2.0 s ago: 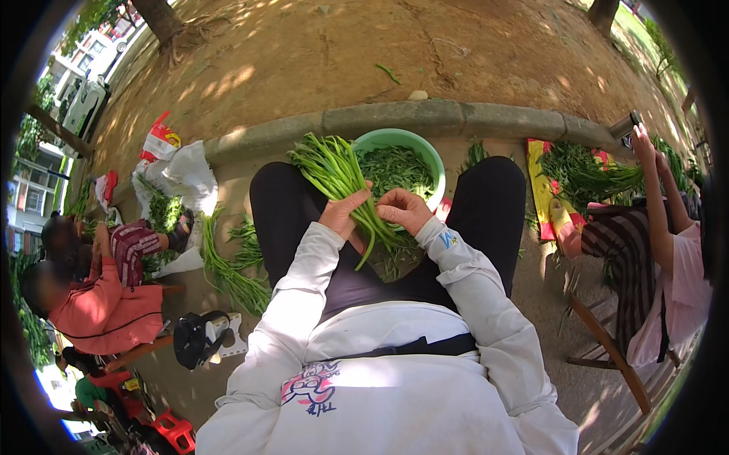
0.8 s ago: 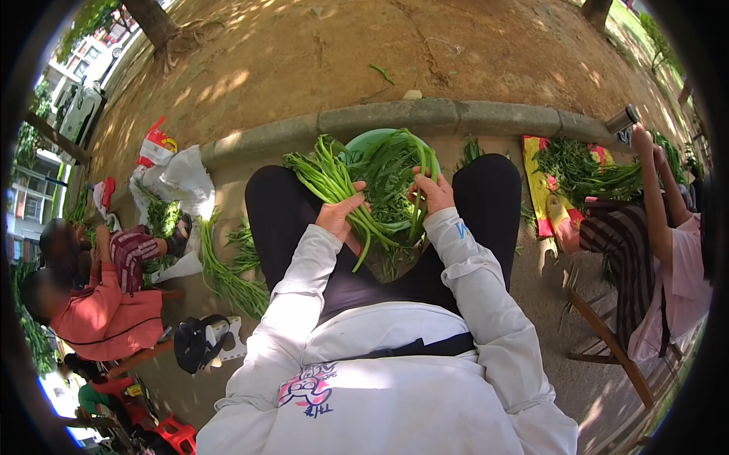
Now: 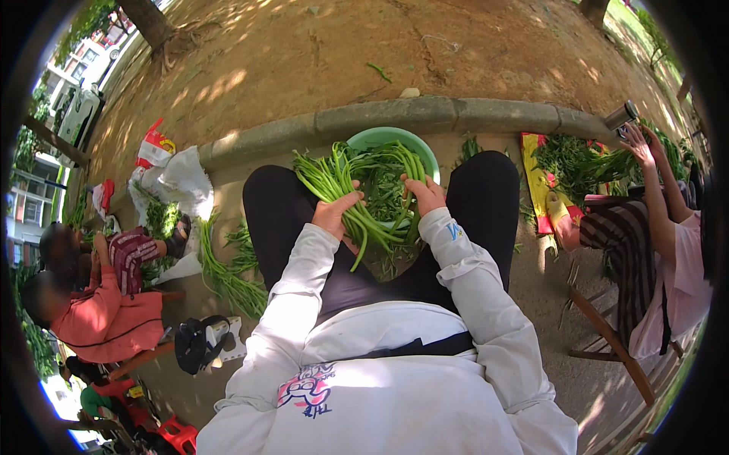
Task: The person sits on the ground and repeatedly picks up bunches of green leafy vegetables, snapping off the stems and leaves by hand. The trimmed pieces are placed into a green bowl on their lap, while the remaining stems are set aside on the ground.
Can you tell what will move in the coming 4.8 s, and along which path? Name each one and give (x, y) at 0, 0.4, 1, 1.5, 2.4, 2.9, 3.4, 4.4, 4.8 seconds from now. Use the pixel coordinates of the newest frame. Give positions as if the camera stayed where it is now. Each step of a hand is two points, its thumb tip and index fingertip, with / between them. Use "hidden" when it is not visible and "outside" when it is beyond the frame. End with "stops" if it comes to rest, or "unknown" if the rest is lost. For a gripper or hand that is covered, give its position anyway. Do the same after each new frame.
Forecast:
bunch of water spinach: (345, 191) (352, 192) (347, 194) (339, 193) (339, 196) (362, 187) (366, 193) (359, 187) (346, 191)
left hand: (357, 195)/(355, 184) (362, 198)/(362, 186) (360, 197)/(360, 187) (358, 199)/(358, 189) (360, 194)/(360, 186) (372, 203)/(372, 188) (372, 210)/(376, 194) (372, 207)/(371, 195) (369, 204)/(368, 191)
right hand: (409, 180)/(406, 176) (378, 199)/(380, 184) (385, 196)/(388, 182) (414, 172)/(416, 168) (400, 179)/(405, 175) (381, 215)/(375, 198) (389, 209)/(385, 197) (382, 209)/(387, 195) (408, 181)/(412, 181)

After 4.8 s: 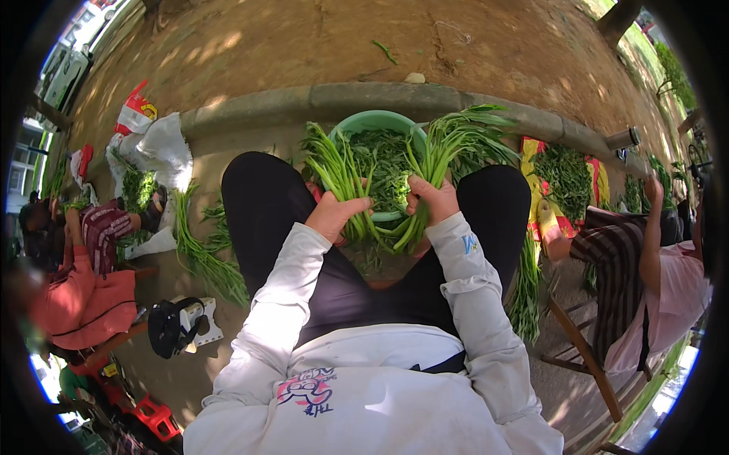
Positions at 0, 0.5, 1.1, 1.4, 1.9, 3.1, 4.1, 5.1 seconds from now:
bunch of water spinach: (344, 182) (364, 174) (378, 180) (441, 163) (363, 180) (366, 175) (383, 164) (426, 170)
left hand: (368, 200)/(367, 183) (370, 205)/(373, 192) (376, 212)/(378, 189) (370, 202)/(366, 182) (373, 209)/(373, 188) (363, 193)/(368, 182) (363, 196)/(363, 187) (344, 182)/(349, 178)
right hand: (415, 180)/(417, 180) (381, 207)/(380, 186) (395, 194)/(398, 190) (412, 178)/(417, 172) (373, 220)/(368, 196) (368, 217)/(363, 189) (374, 211)/(372, 193) (407, 175)/(408, 174)

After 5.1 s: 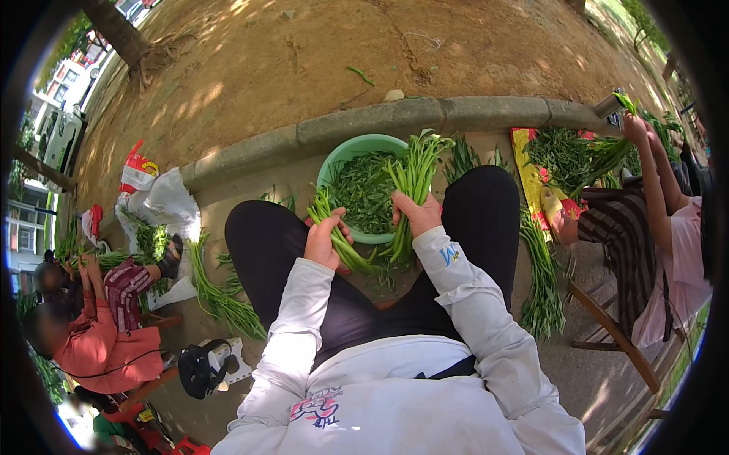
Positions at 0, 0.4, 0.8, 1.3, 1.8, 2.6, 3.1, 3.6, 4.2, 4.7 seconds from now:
bunch of water spinach: (412, 188) (363, 200) (363, 206) (373, 206) (379, 188) (397, 189) (369, 201) (410, 191) (369, 204) (377, 197)
left hand: (338, 214)/(343, 208) (350, 217)/(352, 207) (355, 223)/(356, 210) (351, 219)/(354, 212) (356, 222)/(357, 213) (339, 213)/(347, 205) (351, 216)/(366, 212) (341, 213)/(351, 210) (354, 214)/(371, 206) (352, 215)/(374, 221)
right hand: (394, 197)/(395, 196) (368, 229)/(364, 212) (367, 236)/(366, 218) (368, 232)/(366, 218) (372, 218)/(372, 206) (383, 208)/(383, 196) (366, 235)/(359, 213) (392, 204)/(395, 193) (362, 239)/(360, 205) (373, 230)/(369, 216)

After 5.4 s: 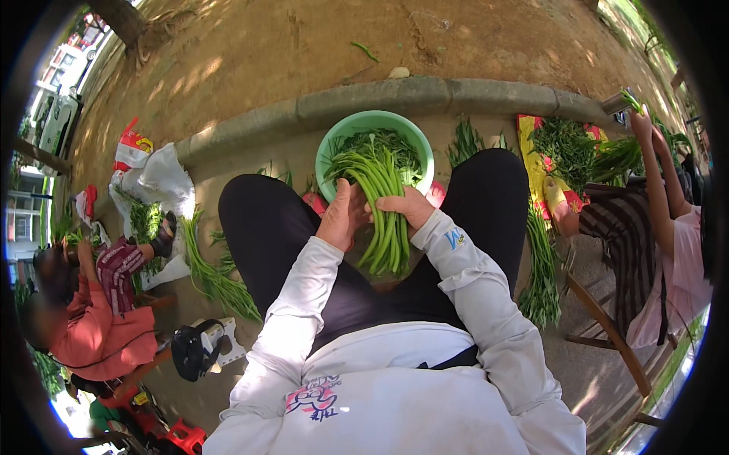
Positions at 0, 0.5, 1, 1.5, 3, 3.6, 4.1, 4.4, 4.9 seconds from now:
bunch of water spinach: (382, 191) (359, 199) (335, 195) (343, 193) (537, 109) (552, 177) (558, 174) (504, 193) (488, 202)
left hand: (337, 178)/(374, 183) (362, 193)/(377, 186) (352, 193)/(346, 172) (358, 202)/(358, 182) (349, 193)/(363, 187) (382, 203)/(385, 193) (451, 225)/(464, 211) (446, 226)/(457, 214) (445, 225)/(459, 213)
right hand: (380, 202)/(370, 193) (370, 233)/(353, 220) (371, 201)/(369, 193) (376, 196)/(373, 185) (547, 122)/(531, 108) (558, 182)/(554, 183) (547, 188)/(555, 186) (484, 219)/(495, 217) (463, 219)/(475, 223)

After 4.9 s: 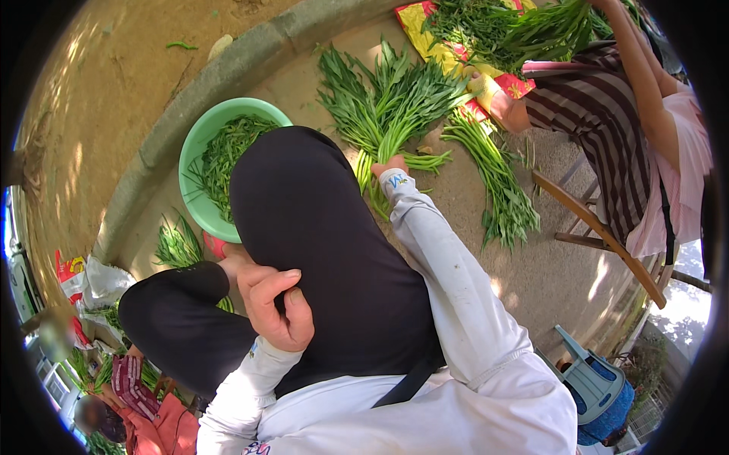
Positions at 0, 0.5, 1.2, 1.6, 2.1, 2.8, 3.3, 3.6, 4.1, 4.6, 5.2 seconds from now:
bunch of water spinach: (401, 127) (400, 127) (291, 123) stops
bunch of water spinach: (198, 291) (198, 291) (198, 291) (198, 291) (198, 291) (198, 291) (198, 291) (198, 291) (196, 289) (188, 303) (72, 351)
left hand: (290, 286)/(292, 272) (294, 289)/(295, 271) (335, 309)/(320, 278) (121, 327)/(111, 310) (215, 303)/(216, 300) (225, 271)/(230, 278) (217, 268)/(235, 279) (220, 263)/(232, 270) (225, 263)/(230, 279) (206, 286)/(213, 289) (71, 351)/(70, 336)
right hand: (374, 167)/(392, 162) (359, 173)/(381, 169) (312, 79)/(309, 66) (242, 153)/(257, 136) (263, 135)/(279, 127) (309, 112)/(314, 110) (314, 110)/(322, 109) (308, 111)/(316, 109) (304, 113)/(312, 111) (288, 126)/(292, 122) (272, 142)/(285, 126)

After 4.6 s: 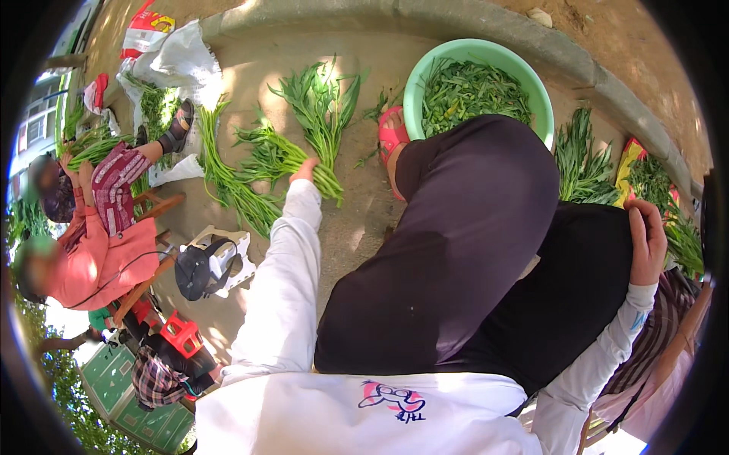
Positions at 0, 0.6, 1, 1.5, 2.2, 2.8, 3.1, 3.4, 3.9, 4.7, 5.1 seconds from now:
bunch of water spinach: (290, 159) (169, 63) hidden hidden outside outside outside outside outside outside outside
few long water spinach stalks: hidden hidden hidden hidden hidden (681, 343) (663, 375) (624, 341) (664, 303) (642, 343) (609, 351)
left hand: (315, 158)/(313, 165) (127, 79)/(188, 30) (561, 373)/(585, 328) (536, 410)/(567, 348) (536, 406)/(560, 352) (534, 403)/(554, 344) (549, 384)/(555, 339) (542, 408)/(553, 368) (523, 367)/(534, 318) (525, 379)/(535, 329) (533, 386)/(544, 341)
right hand: (636, 212)/(631, 204) (630, 210)/(628, 201) (616, 245)/(634, 225) (484, 418)/(565, 367) (491, 420)/(539, 409) (634, 377)/(638, 367) (596, 396)/(612, 378) (526, 394)/(556, 358) (628, 337)/(639, 316) (599, 373)/(610, 351) (514, 396)/(544, 364)

